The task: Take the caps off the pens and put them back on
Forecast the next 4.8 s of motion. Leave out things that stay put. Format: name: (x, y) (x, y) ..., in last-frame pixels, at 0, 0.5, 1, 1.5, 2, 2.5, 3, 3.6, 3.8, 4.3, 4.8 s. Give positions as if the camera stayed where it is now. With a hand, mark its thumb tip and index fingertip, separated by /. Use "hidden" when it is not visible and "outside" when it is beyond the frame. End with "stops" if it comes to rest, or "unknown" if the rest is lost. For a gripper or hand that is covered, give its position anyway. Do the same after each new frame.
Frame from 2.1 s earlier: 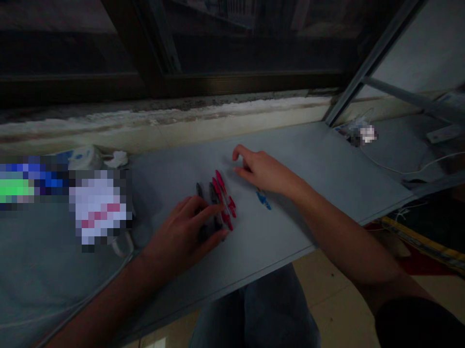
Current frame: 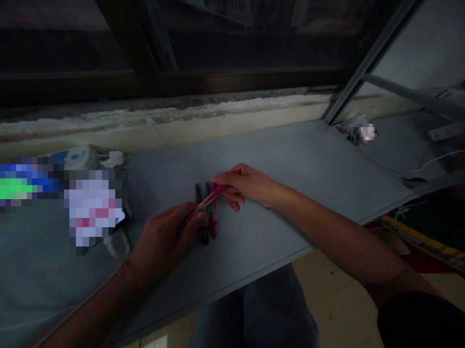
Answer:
red pen with clear barrel: (206, 202) (221, 203) (210, 205) (210, 199) (207, 199) (207, 195) (203, 195) (204, 198) (203, 199) (203, 201) (210, 197)
left hand: (199, 215)/(201, 224) (204, 221)/(203, 240) (203, 218)/(198, 236) (204, 214)/(198, 232) (204, 212)/(197, 229) (203, 211)/(204, 224) (201, 209)/(202, 223) (200, 210)/(198, 223) (202, 211)/(201, 221) (202, 211)/(203, 214) (200, 219)/(210, 197)
right hand: (201, 177)/(235, 196) (204, 201)/(238, 207) (213, 189)/(233, 199) (221, 197)/(224, 183) (224, 183)/(230, 182) (227, 158)/(229, 148) (222, 173)/(223, 164) (220, 174)/(238, 186) (224, 187)/(232, 184) (218, 178)/(249, 189) (215, 176)/(243, 188)

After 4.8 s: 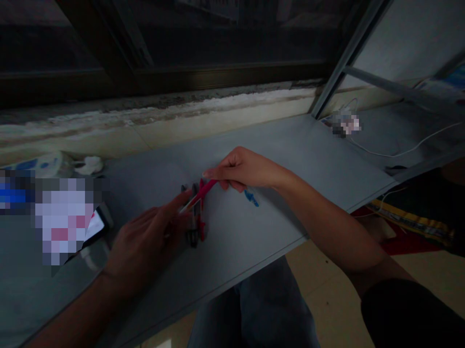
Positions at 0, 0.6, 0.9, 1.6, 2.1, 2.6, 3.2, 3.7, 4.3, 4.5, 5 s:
red pen with clear barrel: (194, 200) (210, 214) (211, 217) (211, 221) (211, 222) (211, 217) (214, 201) (239, 197) (239, 198) (239, 200) (233, 206)
red pen with clear barrel: (201, 212) (201, 212) (201, 212) (201, 212) (201, 212) (201, 212) (201, 212) (201, 212) (201, 212) (197, 209) (186, 192)
left hand: (186, 223)/(195, 200) (210, 248)/(221, 242) (212, 250)/(221, 234) (212, 251)/(218, 242) (215, 252)/(219, 243) (214, 247)/(218, 241) (216, 244)/(221, 224) (213, 236)/(211, 223) (214, 235)/(210, 227) (203, 226)/(203, 226) (171, 216)/(167, 219)
right hand: (197, 178)/(228, 188) (196, 189)/(215, 189) (196, 190)/(215, 189) (195, 196)/(214, 195) (195, 196)/(213, 196) (193, 191)/(212, 199) (202, 174)/(220, 187) (221, 180)/(237, 169) (229, 189)/(232, 176) (221, 186)/(237, 184) (186, 163)/(222, 190)

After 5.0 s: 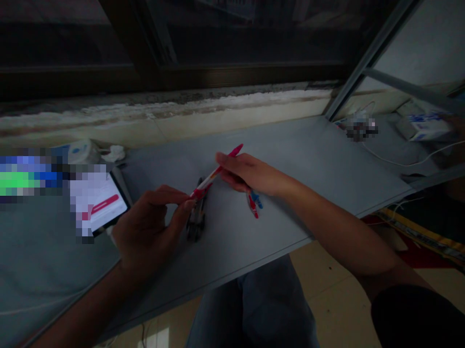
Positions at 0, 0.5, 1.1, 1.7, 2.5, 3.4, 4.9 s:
red pen with clear barrel: (212, 176) (210, 188) (213, 189) (205, 185) (208, 183) (203, 190) (210, 191)
left hand: (189, 202)/(186, 204) (200, 205)/(202, 200) (197, 201)/(202, 212) (193, 196)/(198, 207) (198, 199)/(202, 214) (195, 199)/(200, 209) (199, 205)/(201, 189)
right hand: (207, 152)/(237, 182) (206, 158)/(238, 178) (219, 167)/(240, 179) (224, 164)/(234, 172) (231, 150)/(231, 145) (217, 163)/(233, 173) (219, 162)/(243, 173)

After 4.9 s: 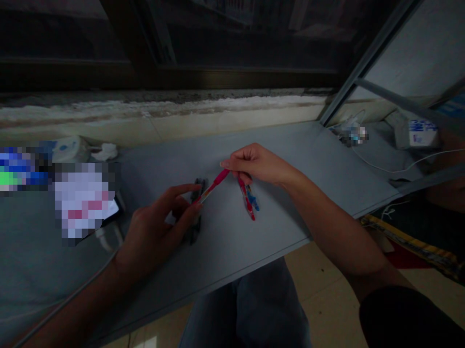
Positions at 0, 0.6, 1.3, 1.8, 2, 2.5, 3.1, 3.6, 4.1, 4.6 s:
red pen with clear barrel: (207, 192) (218, 201) (219, 204) (219, 206) (221, 206) (221, 205) (223, 205) (223, 206) (233, 198) (230, 203)
black pen with clear barrel: (198, 218) (198, 218) (198, 218) (198, 218) (198, 218) (198, 218) (198, 218) (198, 218) (198, 218) (200, 206)
left hand: (195, 207)/(197, 191) (212, 236)/(221, 234) (214, 238)/(221, 241) (216, 240)/(223, 245) (216, 245)/(222, 245) (217, 238)/(224, 243) (218, 239)/(225, 243) (220, 243)/(225, 247) (210, 216)/(198, 215) (202, 215)/(189, 224)
right hand: (217, 164)/(240, 175) (209, 180)/(230, 181) (209, 179)/(228, 182) (207, 182)/(226, 186) (209, 180)/(226, 184) (212, 180)/(229, 184) (214, 181)/(230, 185) (216, 182)/(230, 185) (230, 174)/(240, 180) (218, 186)/(232, 190)

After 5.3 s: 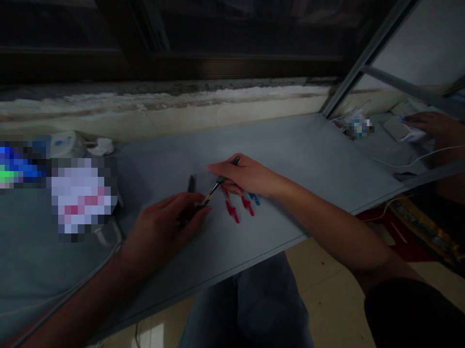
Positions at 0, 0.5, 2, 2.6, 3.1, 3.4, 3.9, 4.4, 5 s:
red pen with clear barrel: (229, 200) (229, 200) (229, 200) (229, 200) (229, 200) (229, 200) (229, 200) (229, 200) (244, 198)
black pen with clear barrel: (211, 192) (205, 191) (213, 181) (204, 195) (195, 189) (193, 186) (195, 186) (180, 176) (191, 181)
left hand: (206, 211)/(204, 205) (194, 201)/(200, 206) (201, 210)/(201, 209) (199, 205)/(198, 206) (189, 198)/(194, 200) (188, 195)/(191, 198) (190, 196)/(193, 197) (177, 187)/(175, 174) (189, 198)/(192, 188)
right hand: (196, 166)/(233, 184) (214, 163)/(232, 170) (226, 141)/(232, 138) (218, 172)/(234, 179) (221, 172)/(230, 173) (220, 175)/(226, 168) (215, 165)/(231, 175) (210, 174)/(217, 171) (221, 184)/(227, 183)

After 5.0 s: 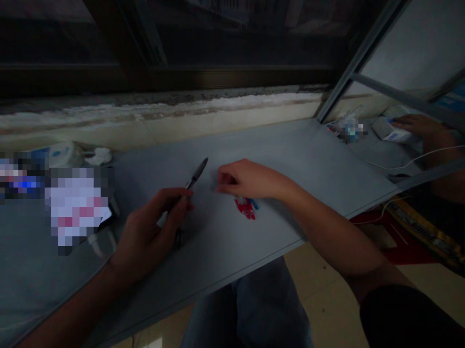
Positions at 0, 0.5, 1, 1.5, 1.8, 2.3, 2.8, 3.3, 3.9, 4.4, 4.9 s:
black pen with clear barrel: (187, 189) (211, 202) (210, 206) (210, 206) (211, 209) (211, 211) (212, 210) (213, 212) (245, 181) (254, 188) (254, 188)
black pen with clear barrel: (179, 232) (179, 232) (179, 232) (179, 232) (179, 232) (179, 232) (179, 232) (179, 232) (179, 232) (185, 210) (208, 216)
left hand: (184, 206)/(188, 196) (208, 239)/(217, 221) (211, 243)/(212, 240) (213, 243)/(212, 237) (215, 247)/(215, 237) (216, 250)/(214, 245) (215, 245)/(214, 244) (217, 252)/(217, 245) (207, 229)/(202, 208) (191, 218)/(183, 218) (194, 227)/(193, 230)
right hand: (217, 191)/(223, 189) (196, 198)/(223, 201) (198, 203)/(224, 208) (195, 193)/(223, 199) (195, 188)/(224, 196) (193, 195)/(223, 199) (196, 195)/(223, 200) (196, 196)/(224, 200) (231, 162)/(247, 173) (235, 164)/(252, 174) (192, 211)/(231, 214)

